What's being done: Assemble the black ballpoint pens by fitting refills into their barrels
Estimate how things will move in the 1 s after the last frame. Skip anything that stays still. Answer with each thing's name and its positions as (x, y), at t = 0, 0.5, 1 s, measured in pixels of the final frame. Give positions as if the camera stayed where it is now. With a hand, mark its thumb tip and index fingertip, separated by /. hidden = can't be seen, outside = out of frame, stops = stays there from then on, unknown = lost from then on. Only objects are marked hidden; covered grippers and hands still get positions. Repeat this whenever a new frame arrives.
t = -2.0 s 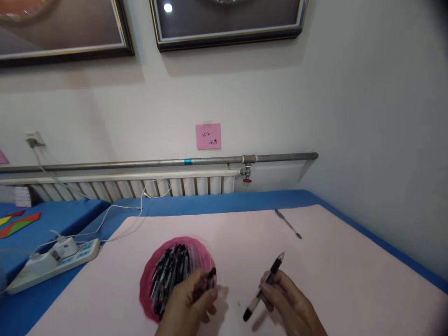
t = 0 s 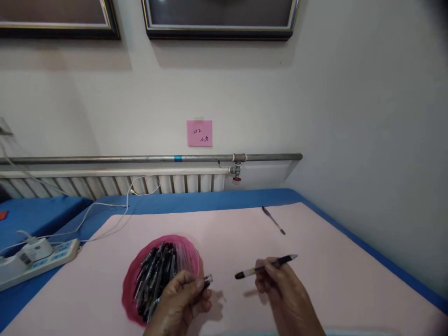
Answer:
black ballpoint pen with clear barrel: (266, 267) (247, 287) (226, 310)
clear and black pen cap: (206, 282) (202, 280) (203, 291)

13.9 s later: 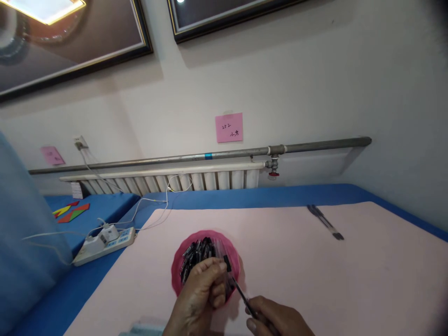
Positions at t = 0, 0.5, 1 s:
small black pen tip piece: (227, 263) (238, 268) (241, 272)
left hand: (226, 261)/(219, 269) (239, 266)/(233, 274) (240, 264)/(237, 279)

